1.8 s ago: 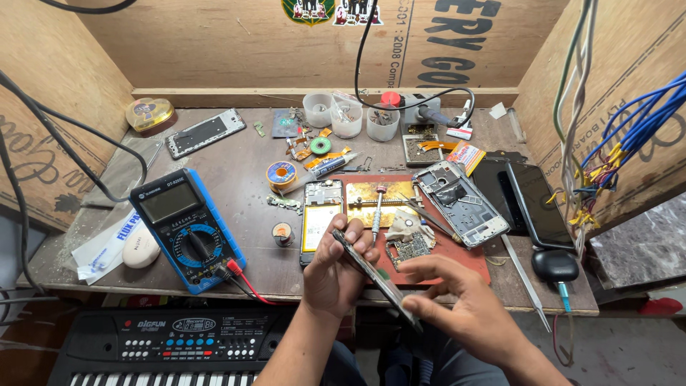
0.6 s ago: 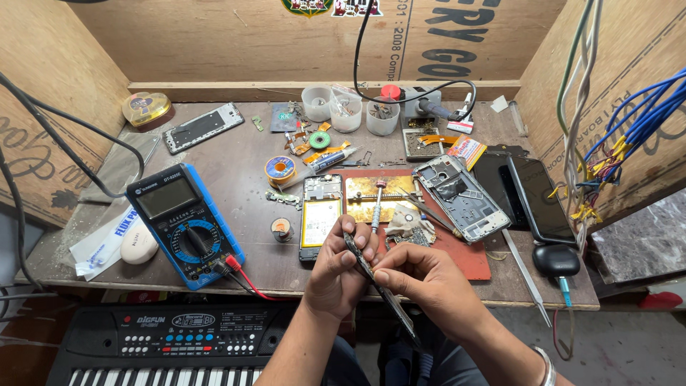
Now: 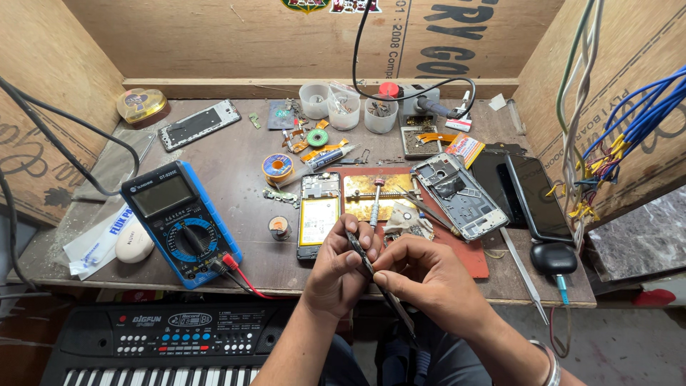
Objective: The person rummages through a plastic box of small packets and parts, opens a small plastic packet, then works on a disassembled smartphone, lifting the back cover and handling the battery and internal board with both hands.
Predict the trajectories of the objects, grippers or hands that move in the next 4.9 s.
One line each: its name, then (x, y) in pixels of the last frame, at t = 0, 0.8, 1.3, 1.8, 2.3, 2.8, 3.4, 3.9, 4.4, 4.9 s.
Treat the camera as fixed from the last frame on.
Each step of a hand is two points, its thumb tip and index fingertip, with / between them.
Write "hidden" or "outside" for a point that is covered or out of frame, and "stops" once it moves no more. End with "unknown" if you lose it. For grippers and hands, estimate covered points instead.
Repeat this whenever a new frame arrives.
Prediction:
left hand: (355, 258)/(351, 230) (360, 259)/(354, 230) (363, 263)/(357, 232) (366, 262)/(358, 232) (370, 262)/(361, 232) (374, 262)/(365, 232) (368, 257)/(363, 230) (363, 253)/(359, 229) (354, 249)/(353, 226) (348, 257)/(353, 213)
right hand: (381, 279)/(379, 270) (382, 277)/(382, 267) (387, 277)/(386, 270) (387, 277)/(384, 269) (390, 274)/(387, 267) (393, 274)/(392, 266) (394, 275)/(391, 263) (403, 276)/(396, 262) (395, 322)/(394, 290) (392, 322)/(390, 292)

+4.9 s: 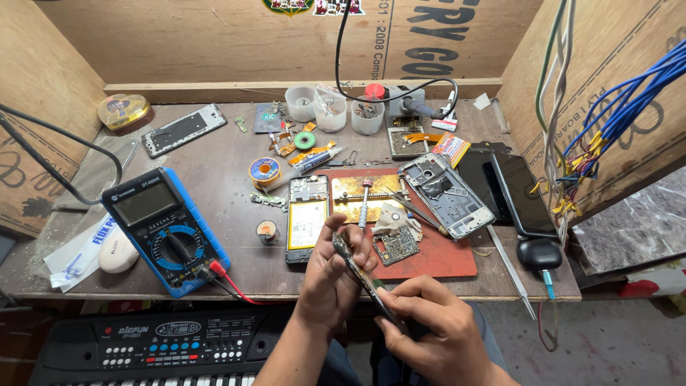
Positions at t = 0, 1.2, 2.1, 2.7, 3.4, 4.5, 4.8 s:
opened smartphone with exposed battery and copper-shielded board: (369, 285) (357, 277) (325, 279) (341, 281) (366, 296) (390, 317) (389, 316)
left hand: (337, 260)/(341, 215) (287, 274)/(359, 231) (255, 280)/(318, 235) (277, 275)/(337, 234) (353, 297)/(367, 250) (378, 302)/(393, 269) (377, 297)/(392, 266)
right hand: (383, 323)/(380, 293) (418, 266)/(416, 250) (451, 241)/(465, 197) (402, 222)/(405, 215) (410, 224)/(416, 218) (395, 290)/(387, 274) (393, 290)/(386, 273)

